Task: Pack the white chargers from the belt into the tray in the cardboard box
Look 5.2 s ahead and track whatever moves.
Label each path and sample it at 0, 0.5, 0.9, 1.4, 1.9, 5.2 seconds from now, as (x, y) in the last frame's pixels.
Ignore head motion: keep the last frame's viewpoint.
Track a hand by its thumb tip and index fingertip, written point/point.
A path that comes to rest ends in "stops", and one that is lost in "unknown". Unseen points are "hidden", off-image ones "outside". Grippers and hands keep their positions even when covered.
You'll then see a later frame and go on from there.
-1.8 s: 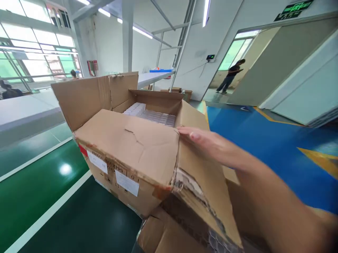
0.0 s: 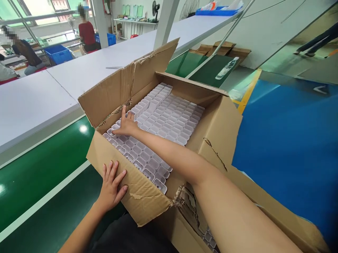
large cardboard box with labels: (158, 137) (161, 137) (162, 145) stops
row of white chargers: (126, 121) (126, 142) outside (59, 216) (57, 217) (26, 226)
left hand: (123, 183)/(124, 171) (123, 184)/(124, 170) (72, 187)/(81, 178) (61, 227)/(54, 219) (67, 219)/(64, 212) unknown
right hand: (112, 134)/(124, 106) (133, 136)/(138, 103) (85, 230)/(86, 204) (63, 206)/(63, 210) (68, 207)/(68, 208) unknown

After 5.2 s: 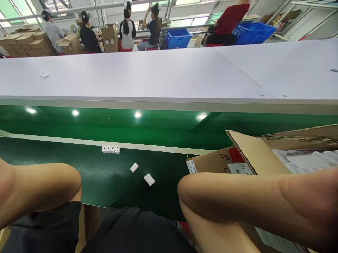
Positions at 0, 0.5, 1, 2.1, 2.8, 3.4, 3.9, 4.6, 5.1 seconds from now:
large cardboard box with labels: (267, 162) (267, 162) (267, 162) (267, 162) (267, 162) (267, 162) (267, 162) outside outside
single white charger: (134, 167) (134, 167) (134, 167) (131, 172) (131, 162) (122, 149) stops
single white charger: (149, 180) (149, 180) (149, 180) (137, 171) (135, 166) (127, 152) stops
short row of white chargers: hidden hidden hidden hidden hidden hidden hidden (289, 166) (282, 168)

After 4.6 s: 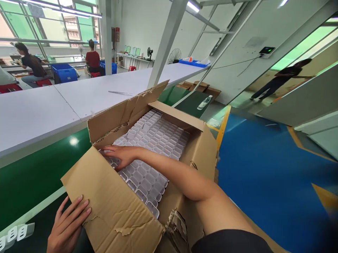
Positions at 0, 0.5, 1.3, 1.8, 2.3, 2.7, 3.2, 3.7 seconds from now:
large cardboard box with labels: (148, 169) (149, 163) (133, 172) stops
short row of white chargers: (110, 156) (110, 159) (85, 187) (46, 232) outside outside hidden hidden
left hand: (81, 215)/(91, 207) (84, 214)/(92, 206) (59, 224)/(21, 230) outside outside outside unknown
right hand: (115, 171)/(100, 155) (116, 163)/(100, 153) (27, 236)/(15, 196) outside outside outside (90, 170)/(87, 158) (152, 208)/(127, 178)

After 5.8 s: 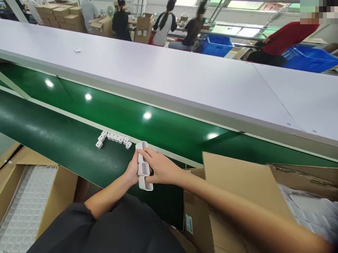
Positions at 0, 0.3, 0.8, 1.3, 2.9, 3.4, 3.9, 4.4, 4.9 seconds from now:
short row of white chargers: (144, 167) (138, 166) (135, 161) (94, 153) hidden hidden hidden hidden (92, 153)
row of white chargers: hidden hidden hidden hidden hidden outside outside outside (172, 162)
right hand: (147, 178)/(137, 152) (139, 176)/(131, 151) (142, 168)/(131, 159) (160, 164)/(145, 160) unknown

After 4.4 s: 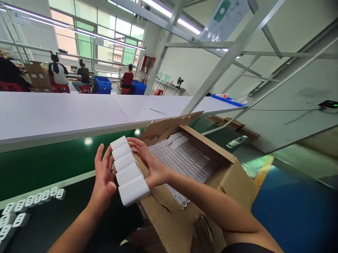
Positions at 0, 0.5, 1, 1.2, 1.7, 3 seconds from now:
row of white chargers: (128, 171) (81, 188) (38, 225) outside (57, 230) (71, 212)
left hand: (110, 179)/(105, 145) (71, 173)/(88, 173) (28, 213)/(42, 209) (26, 246)/(45, 238) (61, 237)/(53, 228) (52, 216)/(52, 203)
right hand: (132, 187)/(127, 140) (84, 203)/(62, 176) (38, 229)/(20, 225) outside (55, 224)/(48, 234) (70, 213)/(70, 209)

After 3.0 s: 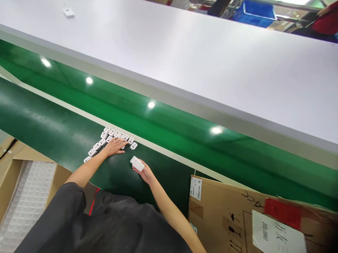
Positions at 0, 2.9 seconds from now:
left hand: (125, 153)/(127, 144) (158, 181)/(161, 172)
right hand: (137, 164)/(136, 160) outside

